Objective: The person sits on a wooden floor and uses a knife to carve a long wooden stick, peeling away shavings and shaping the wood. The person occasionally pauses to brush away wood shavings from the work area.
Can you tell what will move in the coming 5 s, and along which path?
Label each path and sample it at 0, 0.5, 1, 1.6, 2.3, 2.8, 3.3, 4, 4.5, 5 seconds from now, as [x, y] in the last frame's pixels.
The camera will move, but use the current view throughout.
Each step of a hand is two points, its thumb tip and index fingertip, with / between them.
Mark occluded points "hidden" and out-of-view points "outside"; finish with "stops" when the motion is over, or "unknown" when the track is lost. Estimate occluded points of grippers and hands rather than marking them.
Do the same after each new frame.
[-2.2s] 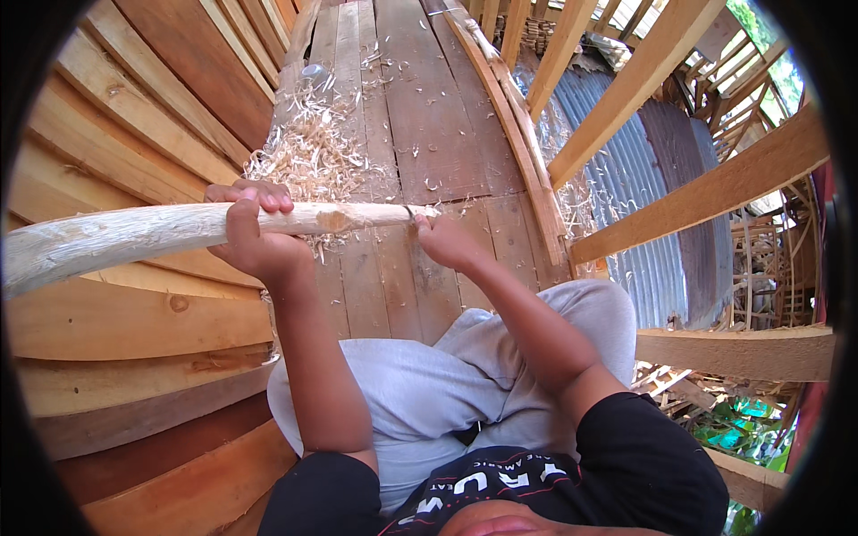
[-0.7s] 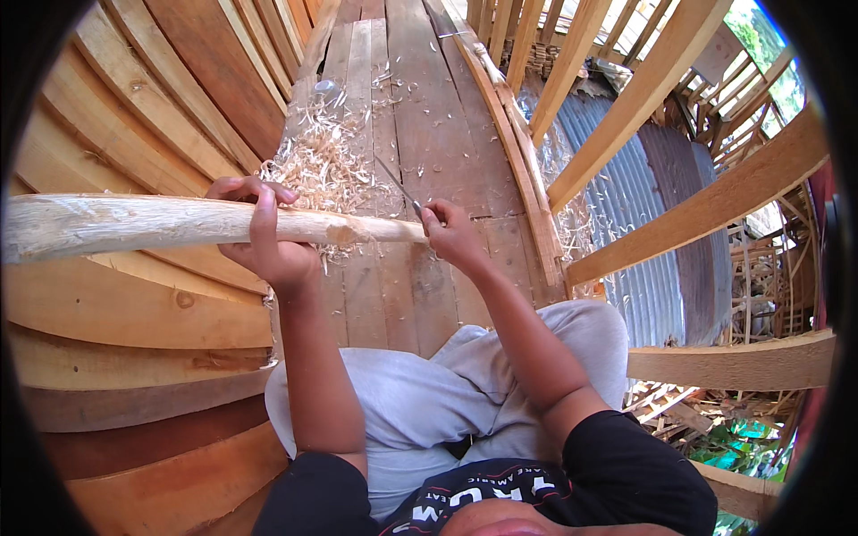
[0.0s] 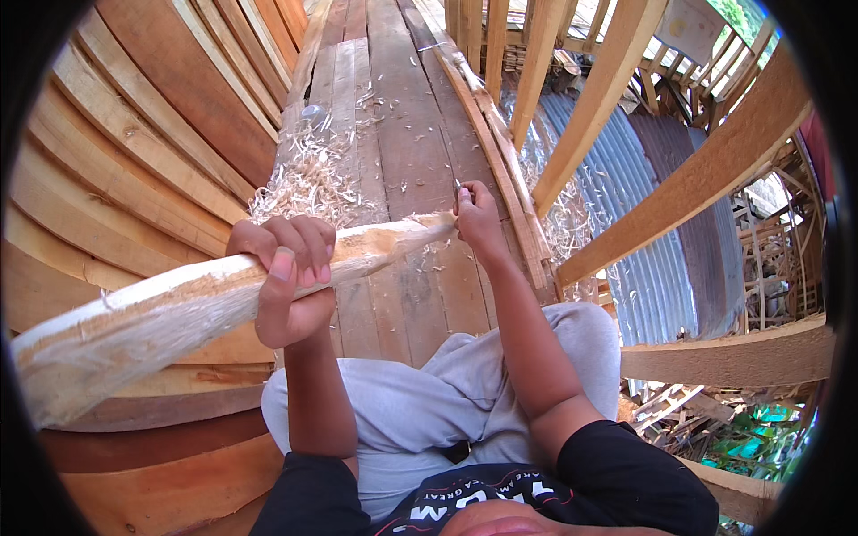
long peeled wooden stick: [235, 284] [227, 274] [237, 277] [226, 281] [168, 316] [170, 305] [170, 303] [161, 307] [142, 312] [120, 301]
knife with dark handle: [457, 185] [427, 239] [454, 213] [461, 223] stops
left hand: [277, 260]/[265, 264] [181, 308]/[175, 317] [188, 302]/[182, 307] [186, 293]/[179, 297] [192, 287]/[182, 295] [200, 286]/[190, 286] [194, 286]/[185, 286] [181, 284]/[175, 289] [183, 289]/[174, 293] [188, 286]/[179, 287]
right hand: [450, 194]/[451, 194] [437, 254]/[439, 243] [458, 241]/[461, 215] [444, 238]/[440, 228] [432, 269]/[430, 265] [444, 262]/[439, 255] [433, 248]/[428, 247] [418, 273]/[416, 273] [462, 218]/[464, 214] [339, 179]/[330, 157]

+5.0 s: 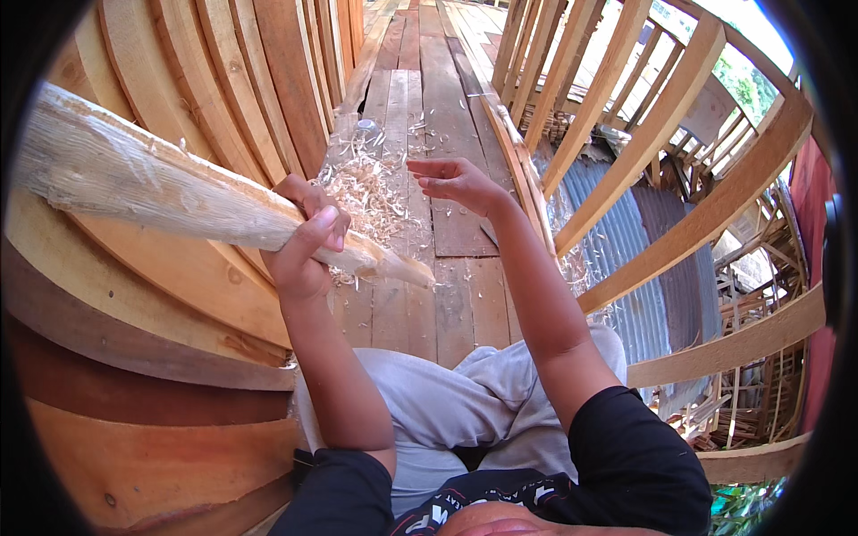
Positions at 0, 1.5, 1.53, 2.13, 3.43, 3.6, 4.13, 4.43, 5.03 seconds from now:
long peeled wooden stick: [221, 205] [367, 218] [367, 220] [365, 218] [340, 222] stops
knife with dark handle: [489, 236] [489, 236] [489, 236] [489, 236] [473, 248] stops
left hand: [327, 216]/[306, 216] [406, 206]/[390, 209] [406, 207]/[390, 210] [403, 205]/[387, 207] [366, 197]/[353, 203] [363, 195]/[350, 201] stops
right hand: [426, 185]/[416, 165] [538, 226]/[535, 163] [537, 225]/[535, 163] [515, 233]/[507, 214] [477, 267]/[474, 264] [481, 261]/[476, 259] [469, 249]/[480, 270] [469, 249]/[468, 269] [471, 242]/[475, 268]

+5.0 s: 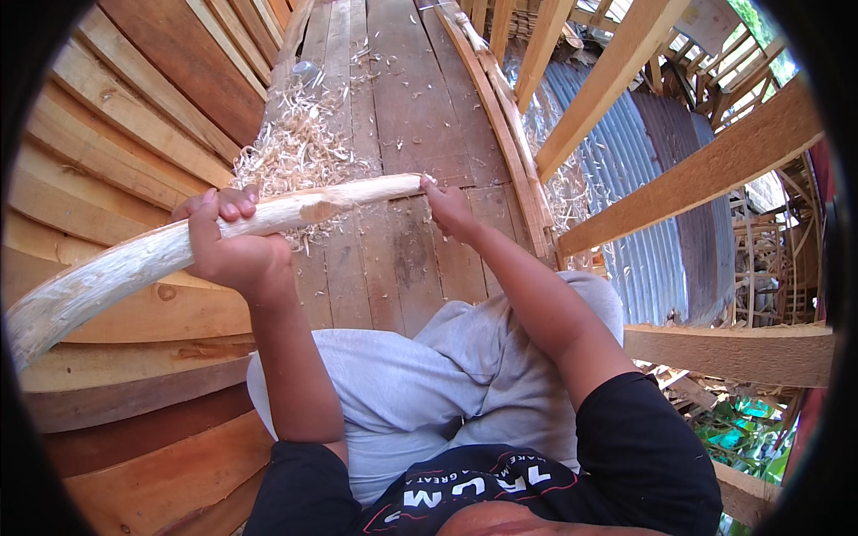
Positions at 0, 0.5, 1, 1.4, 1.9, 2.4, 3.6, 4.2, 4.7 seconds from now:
long peeled wooden stick: [198, 237] [198, 242] [199, 241] [201, 240] [203, 240] [239, 256] [213, 241] [191, 238] [186, 198]
knife with dark handle: [430, 185] [474, 166] [434, 183] [422, 176] [435, 175] [466, 166] [482, 142] [403, 184] [382, 187]
right hand: [425, 177]/[436, 208] [471, 158]/[474, 184] [437, 178]/[439, 199] [424, 179]/[437, 193] [440, 170]/[454, 193] [460, 163]/[460, 184] [475, 154]/[476, 153] [408, 196]/[409, 187] [394, 197]/[398, 189]

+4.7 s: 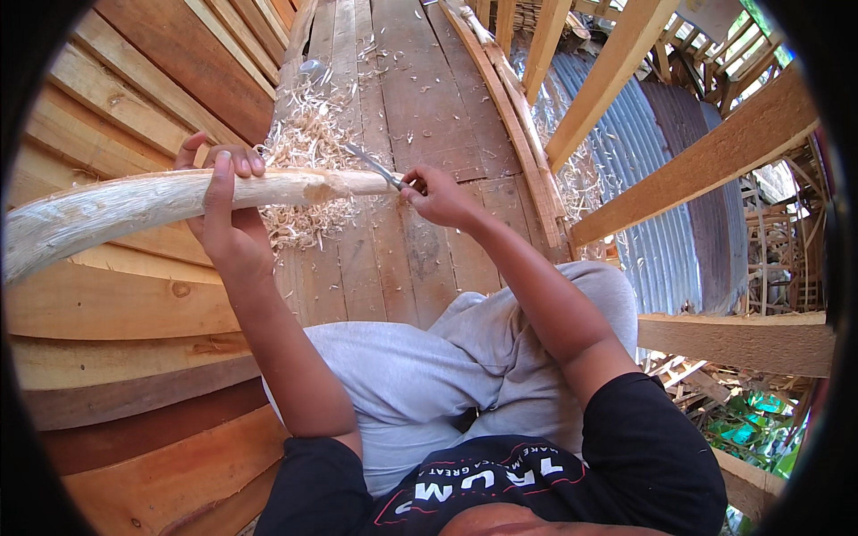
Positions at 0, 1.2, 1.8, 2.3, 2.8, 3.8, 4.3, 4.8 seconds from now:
long peeled wooden stick: [198, 194] [222, 219] [210, 231] [205, 227] [203, 229] [195, 242] [202, 233] [195, 236]
knife with dark handle: [391, 180] [402, 185] [369, 188] [400, 183] [376, 183] [364, 191] [387, 187] [389, 185]
left hand: [227, 156]/[217, 149] [253, 192]/[235, 192] [238, 206]/[221, 204] [235, 199]/[220, 196] [230, 203]/[215, 200] [230, 212]/[213, 212] [236, 203]/[218, 201] [237, 208]/[218, 204]
right hand: [405, 191]/[409, 183] [417, 188]/[421, 208] [386, 184]/[393, 206] [416, 188]/[419, 202] [398, 181]/[402, 201] [381, 190]/[391, 212] [404, 182]/[408, 202] [404, 185]/[412, 202]

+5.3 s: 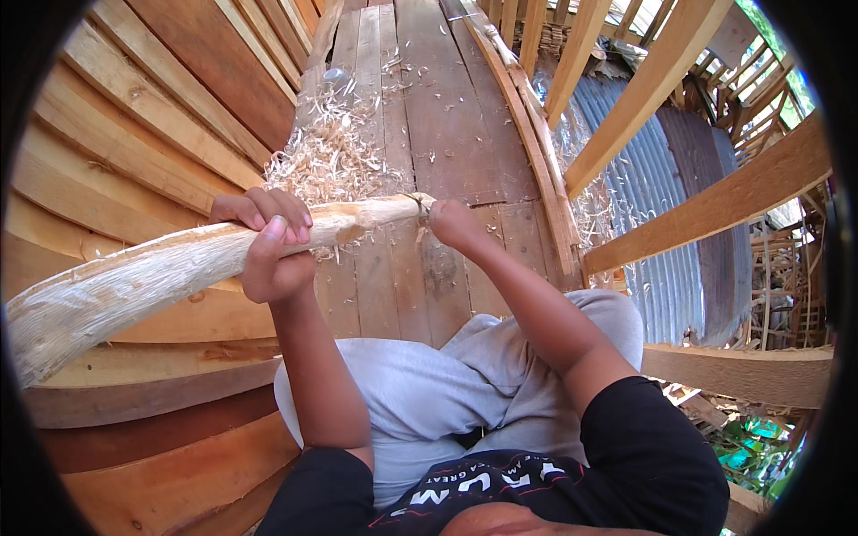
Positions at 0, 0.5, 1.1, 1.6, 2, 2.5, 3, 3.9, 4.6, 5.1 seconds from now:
long peeled wooden stick: [224, 251] [224, 249] [229, 257] [231, 251] [227, 252] [241, 244] [239, 246] [239, 251] [231, 255] [202, 255]
knife with dark handle: [421, 206] [411, 205] [384, 212] [394, 207] [383, 213] [432, 202] [436, 206] [434, 207] [439, 209] [430, 207]
left hand: [274, 225]/[253, 217] [265, 221]/[245, 218] [273, 232]/[251, 224] [262, 227]/[243, 223] [252, 225]/[235, 220] [273, 227]/[251, 221] [272, 226]/[251, 219] [284, 231]/[264, 223] [320, 217]/[293, 209] [325, 211]/[294, 210]
right hand: [435, 207]/[439, 220] [430, 205]/[433, 222] [412, 212]/[412, 221] [418, 205]/[419, 223] [403, 208]/[407, 227] [442, 217]/[443, 224] [451, 217]/[452, 221] [451, 220]/[450, 221] [453, 210]/[455, 212] [450, 199]/[453, 198]

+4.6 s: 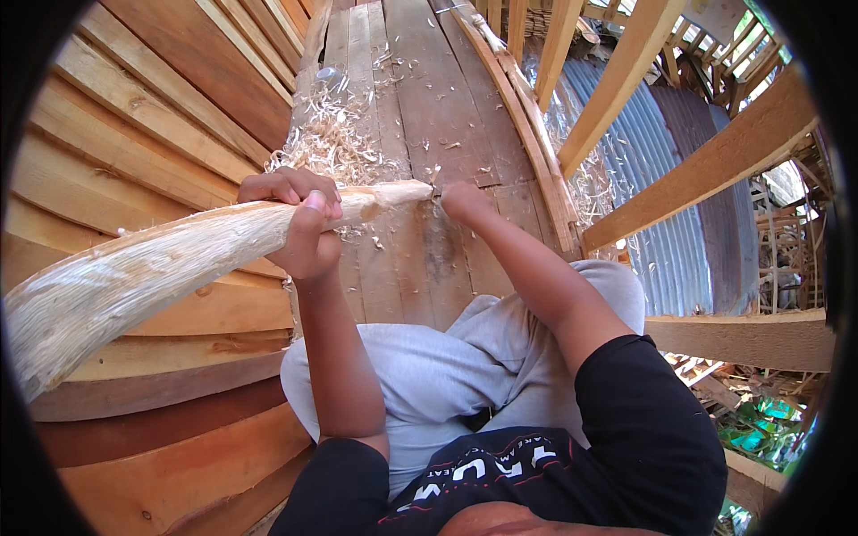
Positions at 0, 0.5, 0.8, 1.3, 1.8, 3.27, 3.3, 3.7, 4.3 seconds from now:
long peeled wooden stick: [231, 237] [205, 241] [193, 249] [189, 268] [190, 328] [234, 215] [238, 217] [241, 218] [247, 218]
knife with dark handle: [436, 196] [427, 194] [436, 189] [447, 159] [420, 245] [400, 194] [404, 198] [399, 198] [409, 199]
left hand: [311, 198]/[286, 192] [316, 193]/[287, 194] [299, 205]/[275, 205] [233, 233]/[213, 229] [164, 327]/[144, 320] [248, 171]/[258, 182] [245, 173]/[258, 188] [219, 197]/[234, 213] [254, 173]/[258, 194]
right hand: [449, 196]/[452, 198] [446, 184]/[449, 184] [452, 184]/[455, 184] [456, 171]/[466, 177] [444, 233]/[443, 229] [414, 203]/[422, 226] [413, 201]/[421, 224] [419, 194]/[424, 214] [425, 196]/[429, 209]

